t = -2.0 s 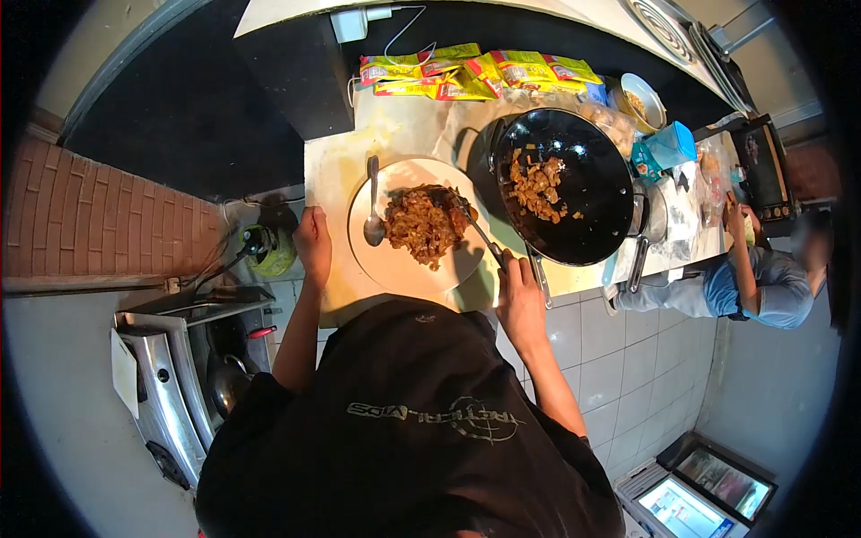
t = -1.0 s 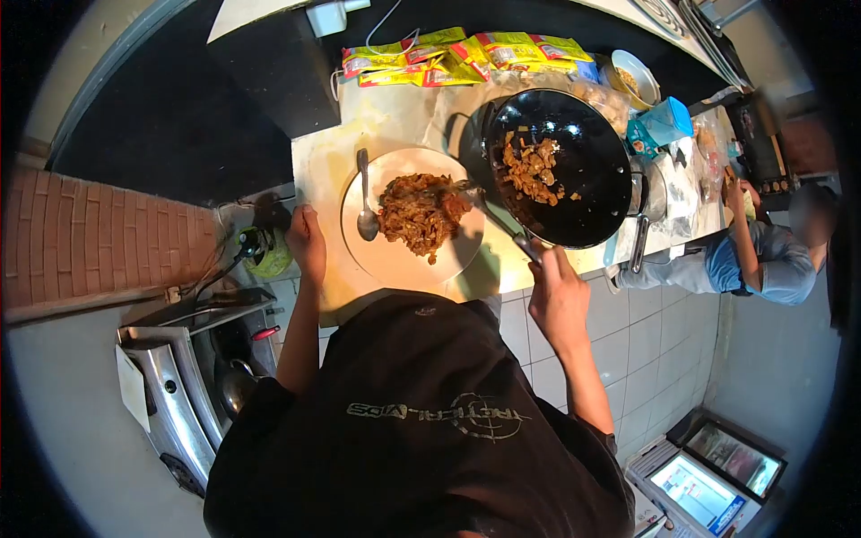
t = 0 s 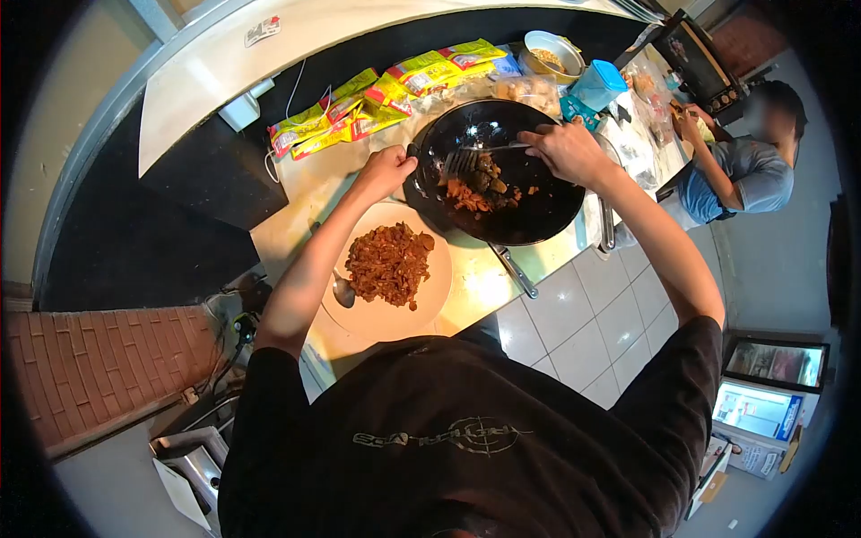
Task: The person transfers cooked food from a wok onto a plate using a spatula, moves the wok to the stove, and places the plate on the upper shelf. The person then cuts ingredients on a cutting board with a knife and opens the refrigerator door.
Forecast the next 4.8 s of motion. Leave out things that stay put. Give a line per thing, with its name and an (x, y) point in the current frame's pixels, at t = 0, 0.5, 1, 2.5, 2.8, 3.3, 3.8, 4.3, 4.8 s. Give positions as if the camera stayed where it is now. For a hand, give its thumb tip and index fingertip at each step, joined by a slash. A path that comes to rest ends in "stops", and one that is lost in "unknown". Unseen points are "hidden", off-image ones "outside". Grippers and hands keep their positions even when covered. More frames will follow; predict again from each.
slotted metal spatula: (490, 151) (500, 155) (514, 163) (521, 200) (528, 195) (501, 203) (428, 244) (427, 257) (423, 246)
brown stir-fried food: (479, 190) (482, 194) (483, 196) (473, 185) (481, 179) (448, 187) (384, 248) (385, 262) (389, 263)
left hand: (415, 155)/(401, 164) (416, 154)/(399, 158) (420, 151)/(406, 155) (426, 153)/(407, 159) (421, 150)/(398, 156) (263, 244)/(272, 255) (269, 304)/(273, 311) (278, 291)/(280, 300) (283, 291)/(282, 296)
right hand: (535, 148)/(522, 134) (539, 151)/(531, 140) (550, 152)/(551, 149) (552, 192)/(557, 204) (563, 190)/(565, 201) (547, 194)/(553, 201) (461, 239)/(464, 230) (468, 271)/(472, 255) (474, 266)/(474, 246)

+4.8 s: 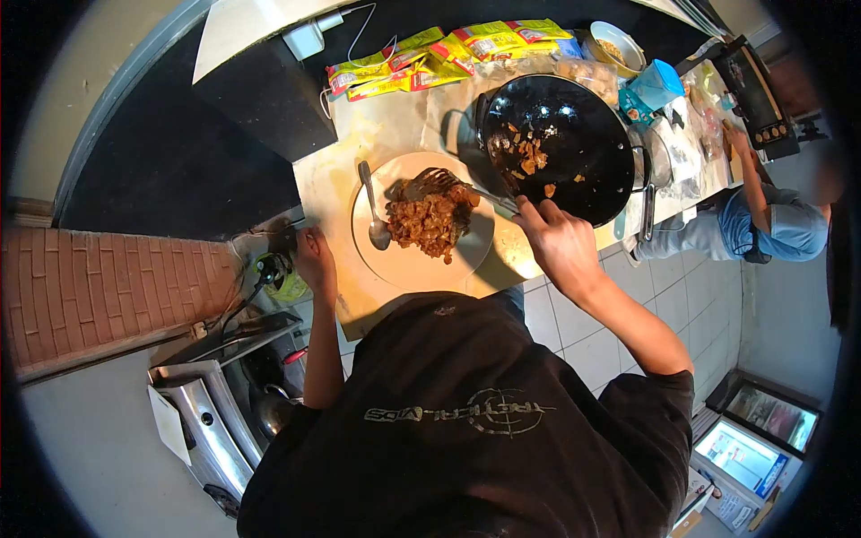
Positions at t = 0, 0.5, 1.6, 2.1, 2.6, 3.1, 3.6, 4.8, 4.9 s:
slotted metal spatula: (474, 191) (482, 179) (571, 148) (625, 145) (562, 127) (564, 129) (554, 138) (584, 115) (566, 141)
left hand: (318, 224)/(315, 229) (314, 216)/(311, 222) (349, 166)/(342, 171) (356, 147)/(345, 156) (487, 105)/(466, 110) (480, 109)/(465, 111) (478, 110)/(463, 113) (485, 116)/(471, 117) (484, 114)/(472, 117)
right hand: (522, 220)/(525, 200) (541, 213)/(543, 190) (626, 178)/(628, 176) (650, 137)/(657, 136) (600, 126)/(596, 113) (603, 122)/(605, 117) (594, 129)/(587, 116) (619, 125)/(616, 119) (609, 134)/(610, 131)

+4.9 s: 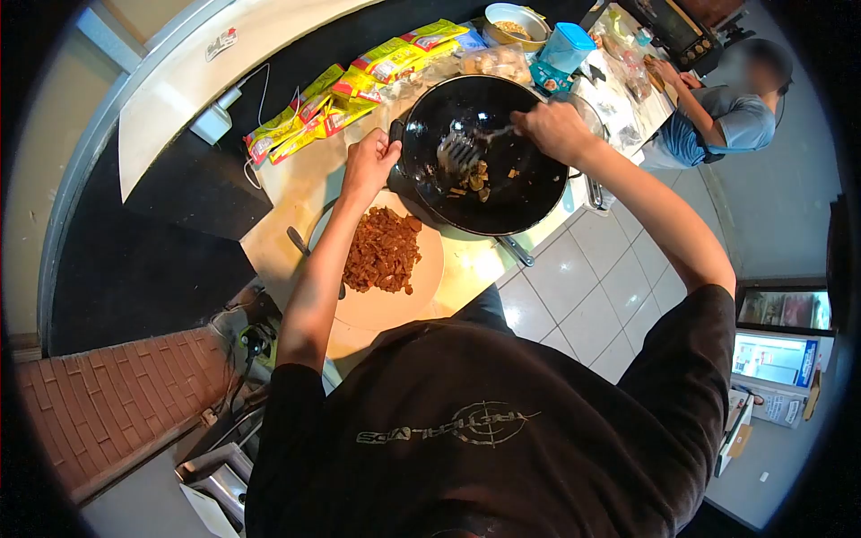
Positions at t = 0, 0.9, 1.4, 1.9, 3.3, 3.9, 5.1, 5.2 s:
slotted metal spatula: (484, 140) (514, 171) (479, 181) (473, 186) (430, 205) (529, 113) (496, 153) (496, 147)
right hand: (525, 119)/(526, 115) (548, 152)/(554, 148) (516, 168)/(526, 174) (512, 168)/(518, 170) (518, 237)/(491, 204) (553, 109)/(553, 112) (531, 135)/(532, 130) (528, 131)/(528, 127)

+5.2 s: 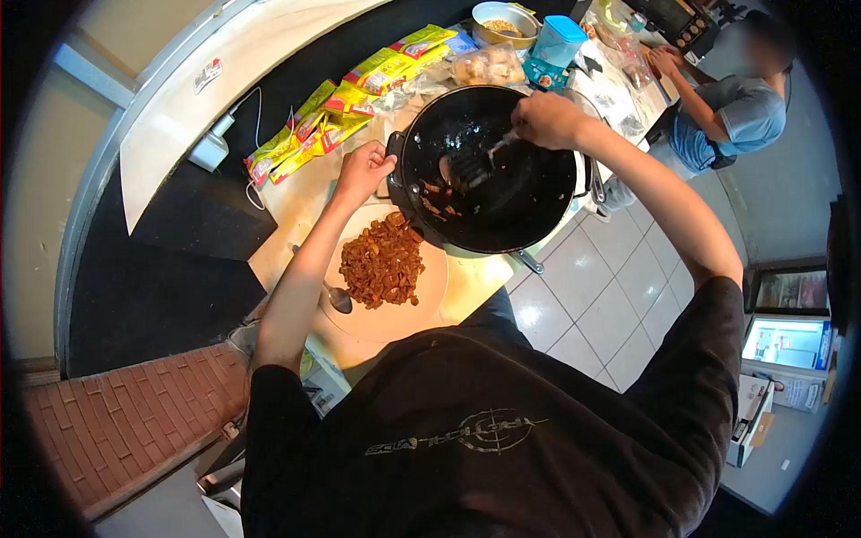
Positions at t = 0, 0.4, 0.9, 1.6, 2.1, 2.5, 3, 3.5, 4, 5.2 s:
slotted metal spatula: (490, 152) (473, 158) (488, 162) (510, 183) (476, 182) (465, 195) (439, 205) (450, 211) (448, 216) (487, 209)
right hand: (520, 133)/(520, 129) (511, 136)/(506, 126) (520, 140)/(516, 132) (530, 153)/(539, 150) (509, 156)/(511, 151) (499, 170)/(501, 166) (508, 212)/(498, 193) (540, 222)/(505, 202) (536, 223)/(503, 204) (553, 183)/(533, 172)

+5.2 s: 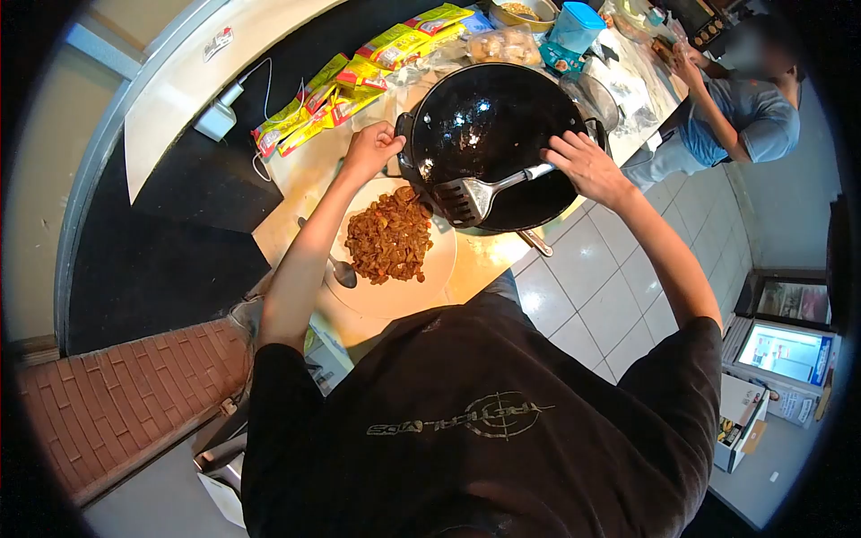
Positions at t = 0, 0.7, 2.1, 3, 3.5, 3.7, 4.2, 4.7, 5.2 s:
slotted metal spatula: (499, 187) (488, 144) (545, 145) (517, 157) stops
left hand: (403, 137)/(391, 141) (406, 136)/(393, 140) (416, 119)/(405, 122) (422, 120)/(406, 122) (402, 106)/(379, 110) (348, 123)/(333, 126) (263, 220)/(274, 223) (273, 260)/(284, 263) (282, 288)/(288, 289)
right hand: (567, 165)/(548, 152) (555, 157)/(555, 155) (593, 147)/(596, 171) (459, 247)/(457, 233) (396, 171)/(400, 164) (401, 168)/(402, 162) (395, 162)/(393, 159) (389, 212)/(378, 215) (544, 225)/(540, 222)

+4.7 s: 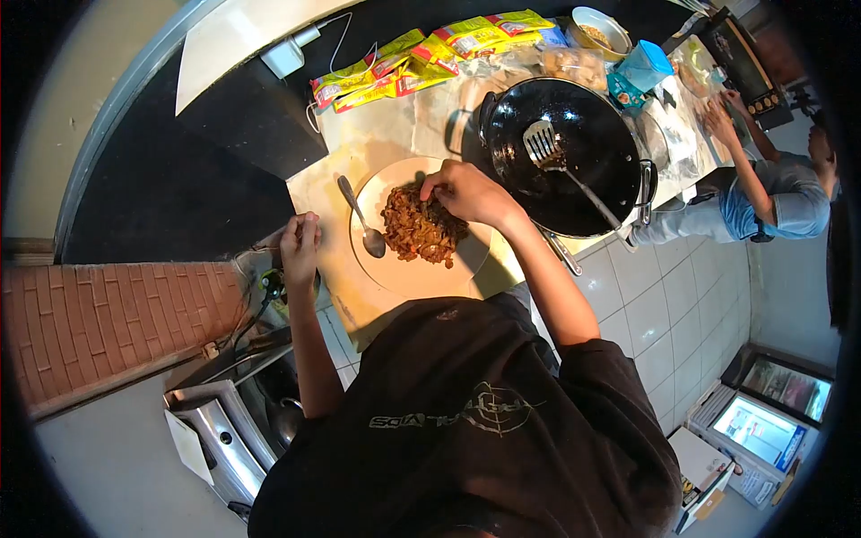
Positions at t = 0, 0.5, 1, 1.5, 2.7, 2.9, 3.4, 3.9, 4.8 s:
black wok: (562, 157) (562, 157) (562, 157) (565, 158) (424, 437) (385, 502) outside outside (250, 525)
left hand: (308, 210)/(318, 216) (311, 240)/(316, 242) (424, 152)/(424, 155) (483, 107)/(465, 109) (367, 514)/(372, 517) outside outside outside outside
right hand: (441, 192)/(428, 191) (590, 240)/(586, 237) (667, 207)/(669, 203) (656, 177)/(656, 184) (496, 369)/(511, 369) (403, 467)/(414, 465) (315, 529)/(319, 526) (230, 524)/(232, 522) (209, 509)/(209, 504)

